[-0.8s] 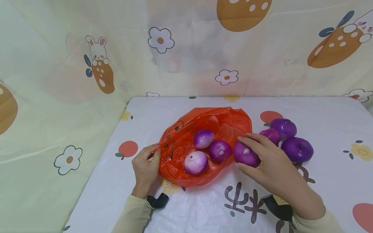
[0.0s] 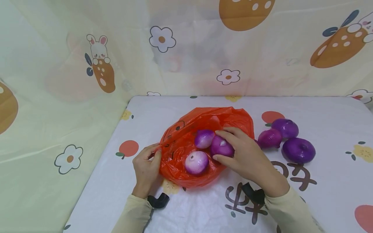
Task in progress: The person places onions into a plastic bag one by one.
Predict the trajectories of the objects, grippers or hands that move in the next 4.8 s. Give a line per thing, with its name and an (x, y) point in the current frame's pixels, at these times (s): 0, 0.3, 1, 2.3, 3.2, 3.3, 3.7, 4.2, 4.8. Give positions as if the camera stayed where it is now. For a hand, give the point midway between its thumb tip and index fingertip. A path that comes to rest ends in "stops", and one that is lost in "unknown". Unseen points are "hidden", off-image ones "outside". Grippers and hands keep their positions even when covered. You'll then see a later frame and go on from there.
magenta onion: (223, 147) (218, 148) (210, 147) (205, 141) stops
right hand: (220, 144) (215, 146) (207, 145) (217, 140) (272, 137) (277, 137) (288, 139) (291, 143) (293, 146)

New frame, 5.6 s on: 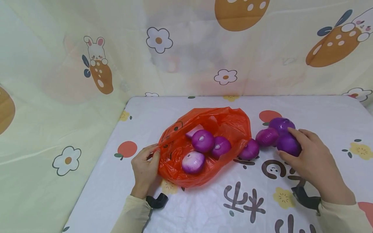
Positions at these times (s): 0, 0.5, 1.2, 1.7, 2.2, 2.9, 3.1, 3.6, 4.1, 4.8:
large dark purple onion: (290, 146) (283, 144) (269, 140) (260, 139) (244, 138) (223, 141) (220, 143) (212, 145) (206, 147) (215, 160)
right hand: (286, 140) (279, 140) (266, 137) (257, 138) (241, 136) (222, 139) (219, 141) (212, 144) (207, 147) (222, 141)

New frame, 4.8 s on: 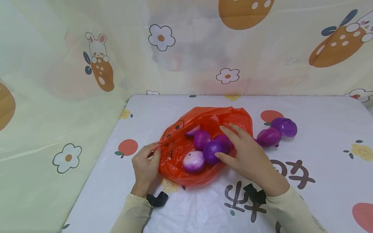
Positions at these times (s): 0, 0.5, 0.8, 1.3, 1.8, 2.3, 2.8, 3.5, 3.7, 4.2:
right hand: (224, 140) (246, 138) (255, 142) (249, 148) (248, 150) (250, 151) (256, 152) (255, 151) (253, 149) (245, 145)

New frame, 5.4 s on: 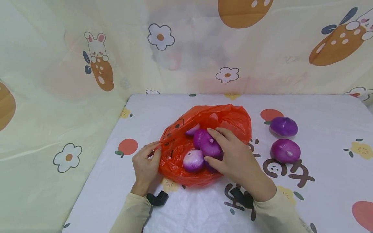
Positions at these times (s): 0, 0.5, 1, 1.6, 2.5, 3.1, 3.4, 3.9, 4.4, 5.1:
small magenta onion: (211, 146) (200, 146) (193, 147) (187, 149) (180, 147) stops
right hand: (213, 143) (202, 146) (194, 147) (189, 148) (188, 148) (227, 138) (255, 138) (276, 141) stops

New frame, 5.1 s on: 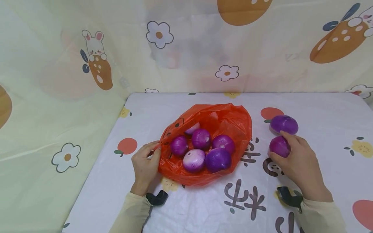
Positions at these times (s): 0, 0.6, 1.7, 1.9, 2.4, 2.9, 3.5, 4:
oval magenta onion: (281, 148) (273, 145) (243, 140) (236, 139) (227, 137) (221, 135) (217, 134) (216, 131)
right hand: (278, 142) (269, 139) (240, 135) (234, 134) (226, 133) (219, 131) (216, 128) (216, 127)

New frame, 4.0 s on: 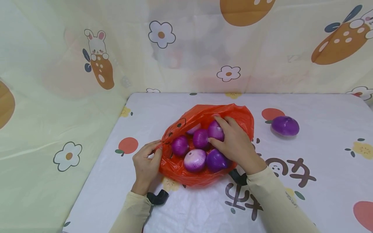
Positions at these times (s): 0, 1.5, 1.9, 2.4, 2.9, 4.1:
violet onion: (286, 126) (286, 126) (286, 126) (283, 124) (283, 124) (280, 118)
right hand: (217, 128) (235, 129) (262, 122) (278, 118) (282, 120) (279, 114)

